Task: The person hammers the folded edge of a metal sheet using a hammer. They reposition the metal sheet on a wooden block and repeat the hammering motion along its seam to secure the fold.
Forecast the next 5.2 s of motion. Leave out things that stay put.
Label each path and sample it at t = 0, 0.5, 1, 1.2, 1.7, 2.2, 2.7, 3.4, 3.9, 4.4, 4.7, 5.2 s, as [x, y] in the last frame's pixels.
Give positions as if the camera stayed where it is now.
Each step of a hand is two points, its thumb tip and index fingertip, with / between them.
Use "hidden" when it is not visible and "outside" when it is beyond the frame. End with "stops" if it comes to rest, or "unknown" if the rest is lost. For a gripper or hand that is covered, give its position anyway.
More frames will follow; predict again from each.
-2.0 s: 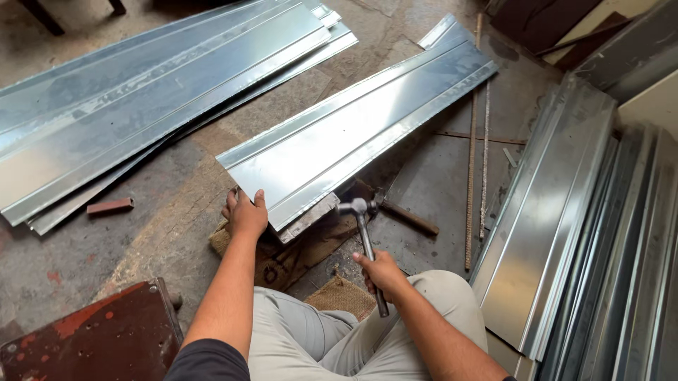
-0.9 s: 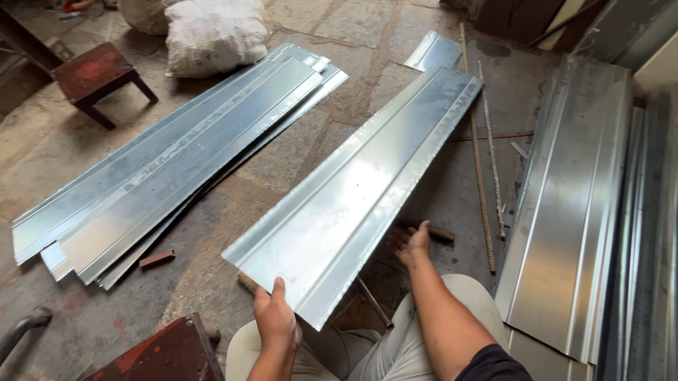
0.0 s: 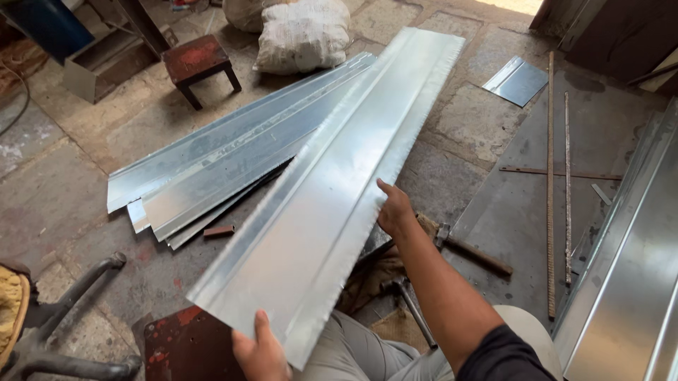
long galvanized metal sheet: [344, 175] [287, 175] [246, 133] [356, 117] stops
long galvanized metal sheet: [630, 265] [630, 265] [630, 265] [630, 265] [630, 265] [630, 265] [630, 265] [630, 265] [641, 236] [582, 228] [541, 213] [449, 232]
left hand: [261, 310]/[252, 306] [225, 287]/[221, 286] [60, 187]/[71, 193] [130, 246]/[137, 250] [282, 331]/[279, 333] [348, 338]/[340, 336] [365, 346]/[356, 342] [364, 348]/[357, 346] [427, 350]/[417, 348] [473, 271]/[470, 287] [433, 218]/[426, 225] [280, 226]/[286, 233]
right hand: [381, 184]/[382, 188] [443, 279]/[434, 276] [455, 299]/[448, 298] [446, 295]/[441, 292] [475, 291]/[471, 287] outside outside outside [603, 352]/[581, 344] [521, 322]/[501, 316] [499, 346]/[484, 331] [501, 347]/[490, 342]

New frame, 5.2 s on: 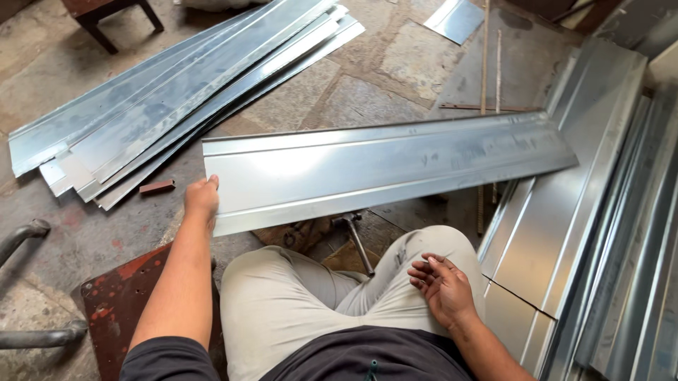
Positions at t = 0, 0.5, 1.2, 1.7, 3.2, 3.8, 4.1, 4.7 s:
long galvanized metal sheet: [387, 164] [401, 170] [389, 124] [381, 105] [366, 94] [364, 88] stops
ball-peen hammer with metal handle: [358, 243] [358, 243] [358, 243] [358, 243] [358, 243] [380, 209] [418, 173] [407, 176]
left hand: [216, 175]/[224, 182] [224, 196]/[230, 206] [243, 194]/[247, 206] [257, 170]/[262, 180] [274, 164]/[268, 181] stops
right hand: [434, 259]/[425, 257] [414, 227]/[414, 225] [392, 208]/[399, 208] [392, 212]/[400, 212] [364, 235]/[386, 224] [386, 229]/[388, 208] [401, 182]/[403, 171] [376, 193]/[378, 185]

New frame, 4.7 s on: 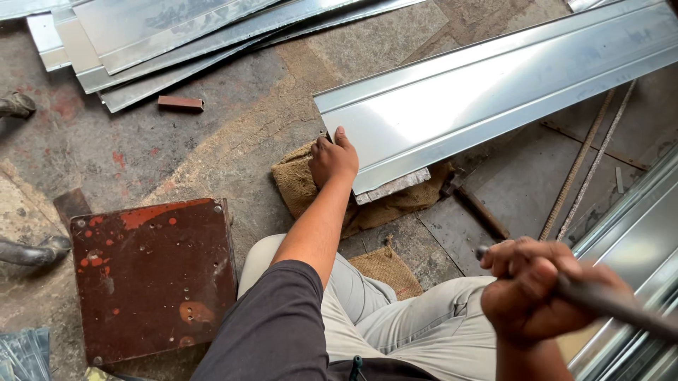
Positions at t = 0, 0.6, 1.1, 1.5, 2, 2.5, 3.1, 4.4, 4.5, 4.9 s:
ball-peen hammer with metal handle: [599, 298] [544, 332] [566, 281] [385, 227] [398, 217] [526, 308] [534, 305] [417, 208] [454, 192] [454, 211]
left hand: [340, 129]/[324, 143] [340, 130]/[325, 144] [338, 130]/[324, 144] [338, 130]/[324, 143] [336, 130]/[325, 144] [336, 131]/[325, 146] [333, 132]/[324, 146] [326, 131]/[316, 146] stops
right hand: [501, 261]/[509, 253] [476, 281]/[476, 273] [495, 278]/[486, 265] [389, 237]/[393, 242] [394, 239]/[397, 247] [467, 267]/[450, 254] [450, 246]/[438, 237] [427, 217]/[423, 228] [462, 220]/[443, 229] [442, 227]/[433, 223]

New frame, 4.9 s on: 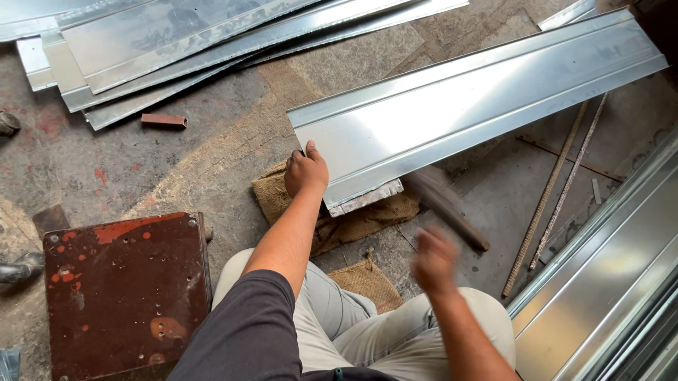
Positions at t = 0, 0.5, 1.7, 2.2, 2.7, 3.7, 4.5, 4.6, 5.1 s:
ball-peen hammer with metal handle: [432, 217] [553, 323] [563, 320] [566, 303] [462, 210] [385, 214] [555, 276] [508, 287] [556, 306]
right hand: [421, 234]/[413, 230] [512, 284]/[482, 258] [531, 297]/[488, 263] [534, 290]/[488, 273] [459, 246]/[430, 239] [395, 233]/[393, 246] [497, 278]/[457, 261] [465, 272]/[438, 266] [511, 298]/[468, 277]

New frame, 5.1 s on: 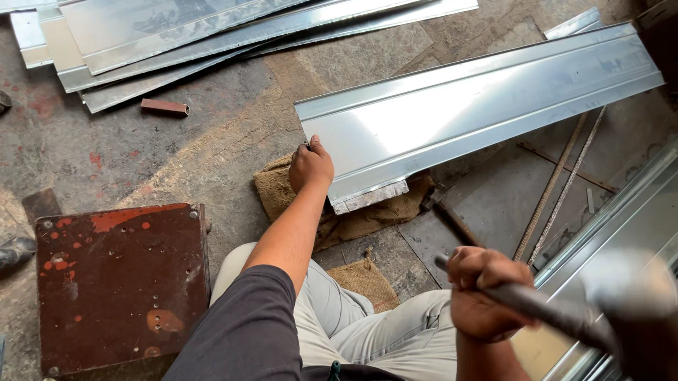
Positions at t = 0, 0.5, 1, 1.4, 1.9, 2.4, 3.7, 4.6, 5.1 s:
long galvanized metal sheet: [477, 106] [480, 107] [474, 107] [473, 105] [474, 106] [474, 107] [471, 111] [472, 110] [455, 116]
ball-peen hammer with metal handle: [556, 315] [551, 261] [483, 205] [410, 206] [397, 215] [463, 240] [425, 206] [459, 220] [427, 261]
left hand: [315, 137]/[311, 153] [315, 137]/[311, 153] [313, 135]/[309, 151] [312, 137]/[309, 154] [311, 137]/[308, 155] [312, 139]/[307, 154] [307, 137]/[304, 155] [306, 136]/[302, 153] [321, 135]/[296, 142]
right hand: [513, 306]/[470, 283] [494, 271]/[464, 259] [474, 242]/[448, 242] [423, 223]/[410, 237] [415, 234]/[412, 243] [441, 250]/[430, 246] [428, 221]/[428, 237] [443, 233]/[437, 230] [425, 265]/[419, 282]

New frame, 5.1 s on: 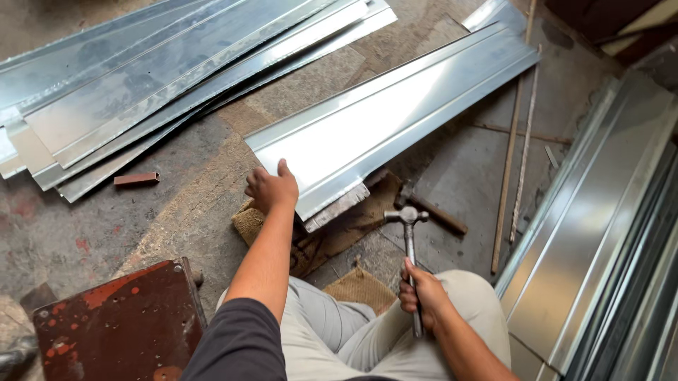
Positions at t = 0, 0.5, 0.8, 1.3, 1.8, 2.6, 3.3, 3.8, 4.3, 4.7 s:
long galvanized metal sheet: [397, 116] [390, 127] [360, 142] [384, 127] [384, 126] [386, 122] [384, 120] [382, 126] [377, 126] [372, 135]
ball-peen hammer with metal handle: [410, 254] [406, 250] [402, 252] [415, 252] [621, 328] [404, 259] [358, 236] [396, 226] [523, 309] [526, 200]
left hand: [281, 164]/[262, 177] [257, 171]/[250, 187] [199, 197]/[200, 210] [230, 193]/[218, 210] [233, 196]/[218, 211] [236, 195]/[217, 209] [234, 195]/[218, 211] [234, 198]/[219, 213] [231, 200]/[217, 215] [228, 201]/[213, 217]
right hand: [409, 259]/[408, 276] [400, 247]/[403, 265] [397, 249]/[400, 265] [410, 265]/[411, 282] outside/[644, 346] [378, 275]/[380, 267] [364, 247]/[372, 254] [391, 258]/[391, 252] [445, 280]/[438, 259] [486, 250]/[465, 241]

